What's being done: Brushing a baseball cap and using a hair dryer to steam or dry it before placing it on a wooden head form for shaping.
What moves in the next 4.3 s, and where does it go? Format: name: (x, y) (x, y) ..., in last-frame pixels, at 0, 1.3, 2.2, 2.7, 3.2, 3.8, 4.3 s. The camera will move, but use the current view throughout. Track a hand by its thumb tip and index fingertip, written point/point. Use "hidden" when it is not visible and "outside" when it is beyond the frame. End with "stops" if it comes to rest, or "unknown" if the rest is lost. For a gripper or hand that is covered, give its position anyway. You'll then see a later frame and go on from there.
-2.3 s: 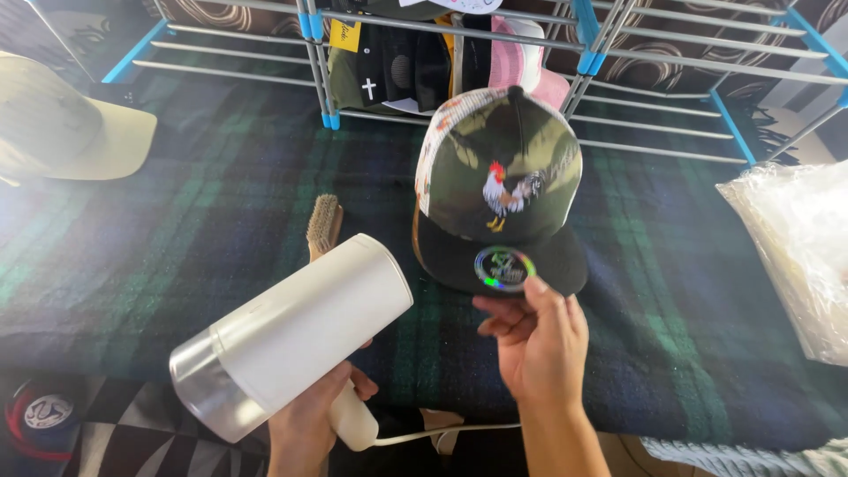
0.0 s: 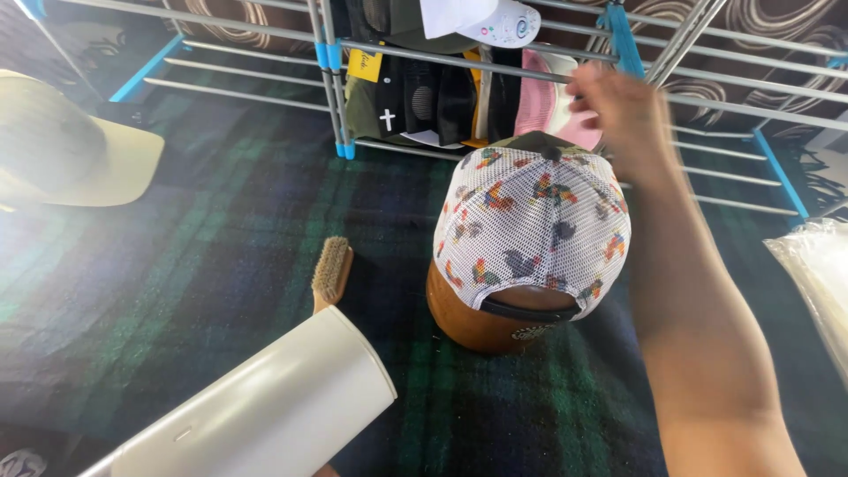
camouflage rooster cap with white mesh back: (533, 225) (547, 252) (534, 253) (532, 264) stops
white handheld steamer: (252, 417) (383, 213) (368, 226) (487, 101) (440, 113) (354, 276) (377, 157)
brown wooden head form: (501, 311) (528, 339) (518, 337) (501, 345) stops
left hand: (352, 459)/(317, 419) (408, 250)/(438, 209) (409, 269)/(423, 225) (455, 189)/(438, 163) (416, 194)/(397, 176) (367, 314)/(365, 332) (374, 229)/(371, 235)
right hand: (584, 89)/(571, 87) (653, 263)/(612, 213) (643, 263)/(609, 213) (659, 265)/(612, 227) stops

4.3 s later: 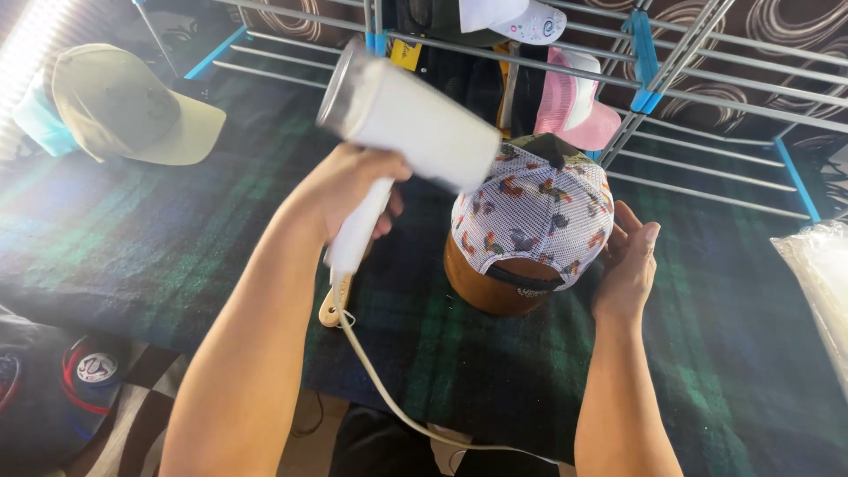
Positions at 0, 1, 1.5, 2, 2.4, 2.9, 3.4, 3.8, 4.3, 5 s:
camouflage rooster cap with white mesh back: (533, 212) (533, 212) (557, 214) (537, 207) (546, 209) (531, 209) (527, 210) (535, 202) (529, 205) (543, 211)
white handheld steamer: (411, 119) (574, 105) (435, 199) (401, 273) (409, 255) (395, 267) (375, 224) (396, 234) (383, 190) (521, 77)
left hand: (404, 178)/(400, 188) (516, 152)/(499, 155) (451, 254)/(436, 221) (418, 305)/(406, 290) (437, 300)/(429, 291) (419, 305)/(419, 308) (397, 262)/(393, 259) (421, 274)/(416, 279) (388, 221)/(379, 237) (496, 122)/(467, 100)
right hand: (655, 231)/(617, 206) (634, 153)/(602, 131) (564, 116)/(532, 134) (564, 114)/(532, 133) (568, 115)/(533, 133) (563, 118)/(531, 137) (562, 118)/(530, 135) (554, 114)/(530, 135) (555, 114)/(532, 136) (558, 120)/(532, 134)

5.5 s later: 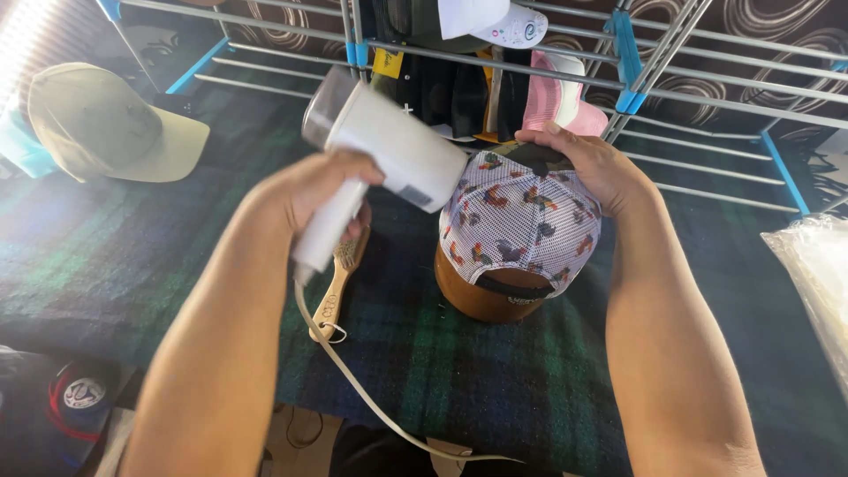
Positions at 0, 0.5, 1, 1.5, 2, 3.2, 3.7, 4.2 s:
white handheld steamer: (387, 142) (352, 218) (575, 122) (404, 259) (385, 307) (575, 145) (662, 268) (653, 356)
left hand: (381, 182)/(372, 198) (370, 264)/(364, 288) (516, 181)/(486, 178) (425, 301)/(428, 288) (434, 355)/(424, 333) (481, 287)/(465, 253) (480, 288)/(463, 265) (478, 288)/(462, 266)
right hand: (539, 115)/(520, 140) (569, 118)/(542, 131) (619, 174)/(586, 167) (617, 206)/(595, 189) (608, 338)/(581, 337) (605, 196)/(650, 199) (643, 341)/(670, 330) (631, 392)/(625, 381)

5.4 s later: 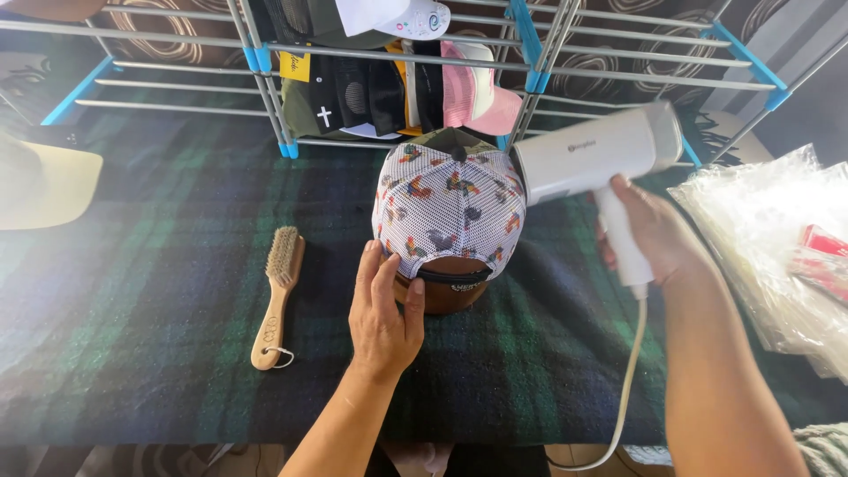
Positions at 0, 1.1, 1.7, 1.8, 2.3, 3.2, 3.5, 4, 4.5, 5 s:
white handheld steamer: (599, 152) (567, 91) (575, 202) (595, 217) (608, 217) (615, 254) (607, 139) (602, 184) (615, 281) (595, 117)
right hand: (614, 180)/(594, 208) (595, 111)/(600, 148) (599, 220)/(572, 250) (616, 237)/(593, 264) (598, 273)/(596, 263) (617, 284)/(596, 307) (612, 204)/(604, 170) (605, 243)/(605, 243) (614, 320)/(599, 318) (615, 149)/(604, 170)

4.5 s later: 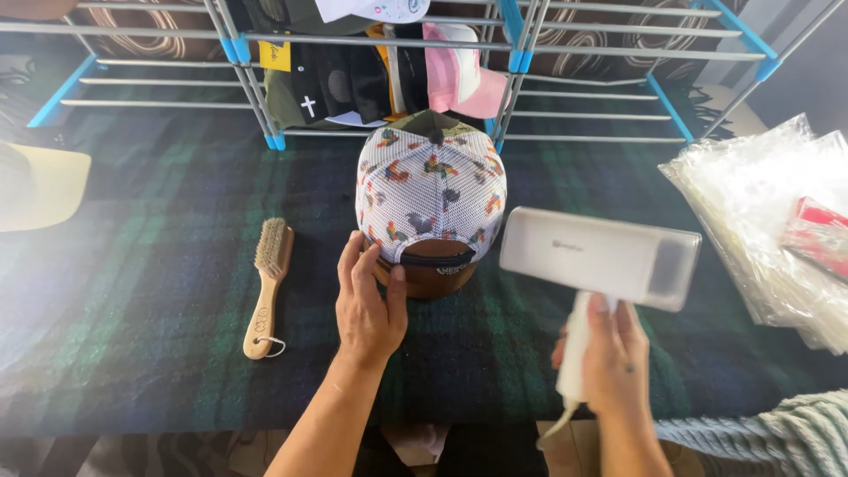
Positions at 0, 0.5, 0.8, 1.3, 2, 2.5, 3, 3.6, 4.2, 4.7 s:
white handheld steamer: (599, 257) (572, 91) (554, 154) (608, 165) (637, 187) (569, 163) (596, 273) (576, 107) (642, 210) (339, 225)
left hand: (398, 273)/(377, 247) (398, 273)/(377, 248) (400, 271)/(377, 248) (399, 271)/(376, 250) (396, 271)/(381, 251) (395, 270)/(380, 253) (395, 272)/(379, 253) (397, 269)/(381, 253) (410, 290)/(401, 274) (421, 284)/(416, 267)
right hand: (598, 296)/(585, 294) (593, 123)/(585, 146) (577, 165)/(559, 201) (619, 198)/(583, 215) (630, 239)/(617, 287) (572, 229)/(580, 215) (590, 313)/(579, 320) (596, 131)/(581, 163) (635, 252)/(616, 273) (393, 377)/(413, 328)

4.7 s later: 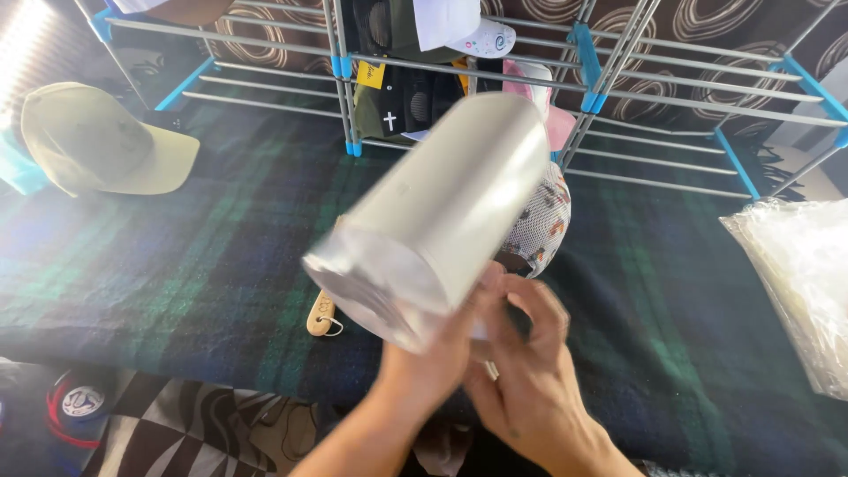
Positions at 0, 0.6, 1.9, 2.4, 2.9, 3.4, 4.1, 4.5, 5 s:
camouflage rooster cap with white mesh back: (537, 219) (537, 219) (537, 219) (537, 219) (537, 219) (537, 219) (506, 196) (519, 174) (603, 100)
white handheld steamer: (431, 219) (490, 94) (444, 145) (378, 294) (676, 280) (682, 222) (643, 224) (618, 211) (618, 211)
left hand: (495, 281)/(488, 267) (470, 132)/(445, 114) (448, 223)/(427, 215) (398, 331)/(402, 332) (674, 349)/(664, 319) (520, 220)/(525, 217) (445, 139)/(448, 126) (452, 102)/(456, 82) (467, 44)/(444, 0)
right hand: (460, 359)/(483, 318) (573, 234)/(570, 218) (582, 224)/(571, 211) (576, 234)/(572, 220) (601, 385)/(618, 326) (678, 278)/(683, 273) (651, 274)/(665, 269) (662, 232)/(672, 221) (555, 196)/(585, 144)

